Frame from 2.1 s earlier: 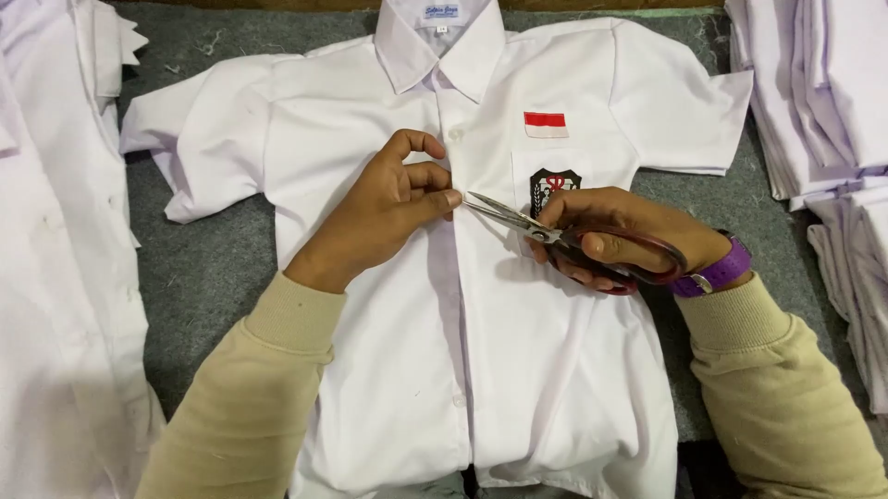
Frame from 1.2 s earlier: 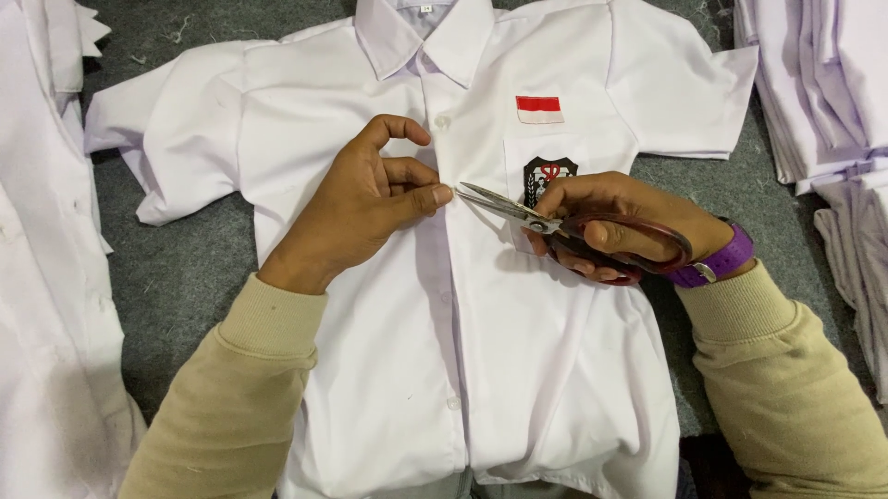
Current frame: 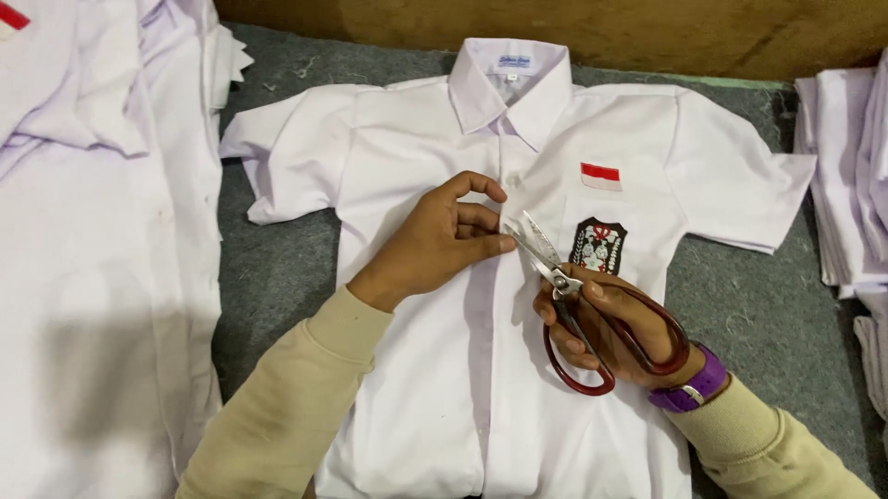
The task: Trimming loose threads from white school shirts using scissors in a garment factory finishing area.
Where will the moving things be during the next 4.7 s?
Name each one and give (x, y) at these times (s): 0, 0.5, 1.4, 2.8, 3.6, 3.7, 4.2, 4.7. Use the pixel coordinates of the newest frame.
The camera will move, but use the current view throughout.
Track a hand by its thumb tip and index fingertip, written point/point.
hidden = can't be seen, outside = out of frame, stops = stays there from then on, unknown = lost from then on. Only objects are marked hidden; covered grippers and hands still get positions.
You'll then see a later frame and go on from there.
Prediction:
left hand: (507, 245)/(503, 202) (512, 240)/(504, 188) (514, 245)/(507, 192) (520, 243)/(522, 234) (519, 249)/(522, 246) stops
right hand: (587, 283)/(537, 284) (590, 277)/(534, 299) (584, 277)/(542, 307) (577, 286)/(542, 306) (588, 277)/(542, 315) stops

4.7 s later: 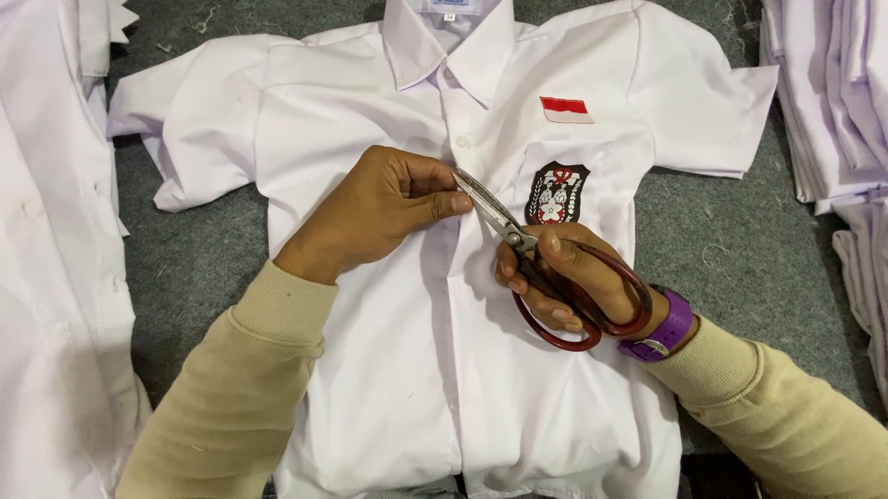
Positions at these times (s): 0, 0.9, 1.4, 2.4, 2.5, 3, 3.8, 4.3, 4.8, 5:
red-handled scissors: (536, 256) (565, 236) (570, 233) (571, 227) (569, 227) (553, 225) (539, 231) (534, 232) (533, 232) (527, 232)
left hand: (474, 200)/(472, 205) (470, 203)/(481, 188) (450, 210)/(466, 209) (459, 190)/(461, 192) (461, 188)/(463, 191) (460, 186)/(455, 195) (469, 200)/(466, 210) (473, 203)/(473, 214) (475, 203)/(473, 211) (481, 208)/(478, 219)
right hand: (541, 228)/(507, 276) (530, 262)/(540, 217) (546, 263)/(547, 220) (560, 236)/(555, 202) (559, 237)/(552, 204) (546, 232)/(537, 201) (522, 240)/(520, 205) (518, 244)/(517, 209) (509, 247)/(513, 208) (503, 247)/(511, 211)

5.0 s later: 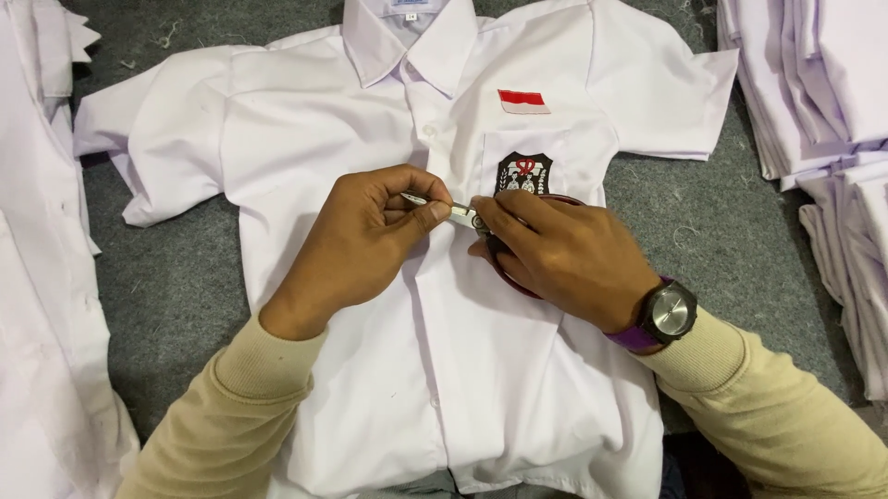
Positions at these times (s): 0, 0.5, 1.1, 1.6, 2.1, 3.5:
red-handled scissors: (497, 226) (650, 115) (689, 106) (550, 211) (535, 214) (745, 253)
left hand: (449, 205)/(447, 215) (164, 111)/(177, 97) (442, 242)/(422, 179) (427, 211)/(432, 200) (423, 202)/(429, 207) (480, 298)/(452, 241)
right hand: (475, 242)/(480, 206) (611, 141)/(646, 97) (647, 133)/(690, 82) (543, 228)/(531, 188) (536, 235)/(513, 194) (737, 283)/(756, 245)

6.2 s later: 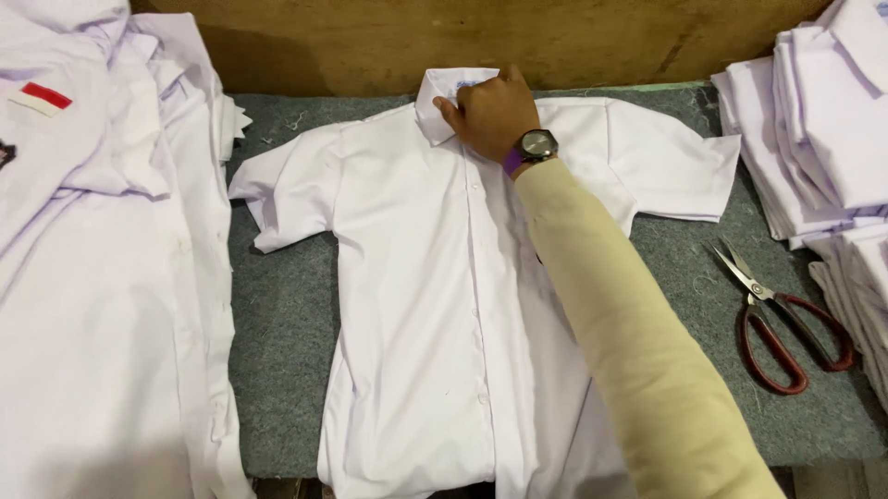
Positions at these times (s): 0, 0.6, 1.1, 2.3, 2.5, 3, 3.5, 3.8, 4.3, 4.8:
right hand: (437, 97)/(468, 112) (469, 257)/(492, 257) (476, 260)/(498, 258) (483, 244)/(488, 240) (483, 239)/(485, 247) (486, 240)/(484, 246) (485, 234)/(486, 244) (483, 233)/(487, 244) (487, 251)/(481, 246) (489, 249)/(485, 251)

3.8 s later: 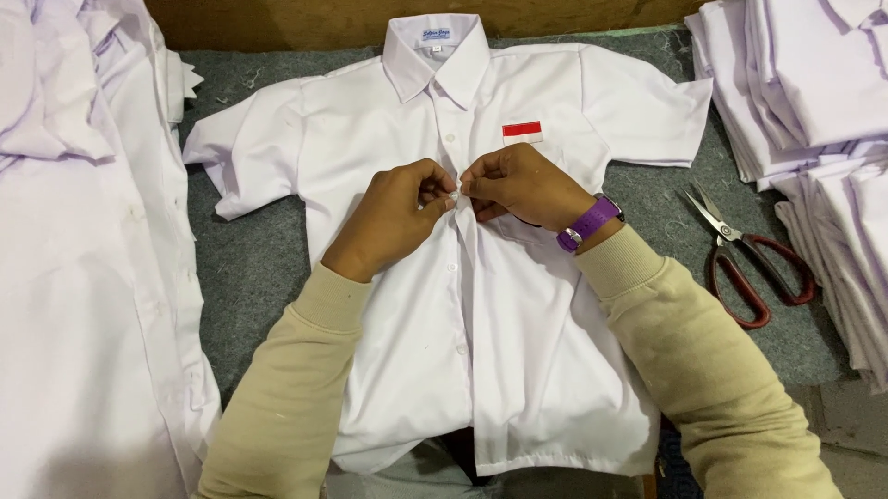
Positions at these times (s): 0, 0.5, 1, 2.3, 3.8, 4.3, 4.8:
left hand: (446, 202)/(450, 195) (442, 201)/(449, 192) (441, 204)/(447, 195) (437, 202)/(441, 182) (243, 120)/(236, 112) (289, 118)/(279, 102) (475, 250)/(446, 275)
right hand: (459, 185)/(463, 197) (464, 203)/(457, 199) (465, 202)/(462, 204) (446, 208)/(456, 198) (628, 90)/(647, 81) (647, 75)/(661, 33) (402, 84)/(443, 84)

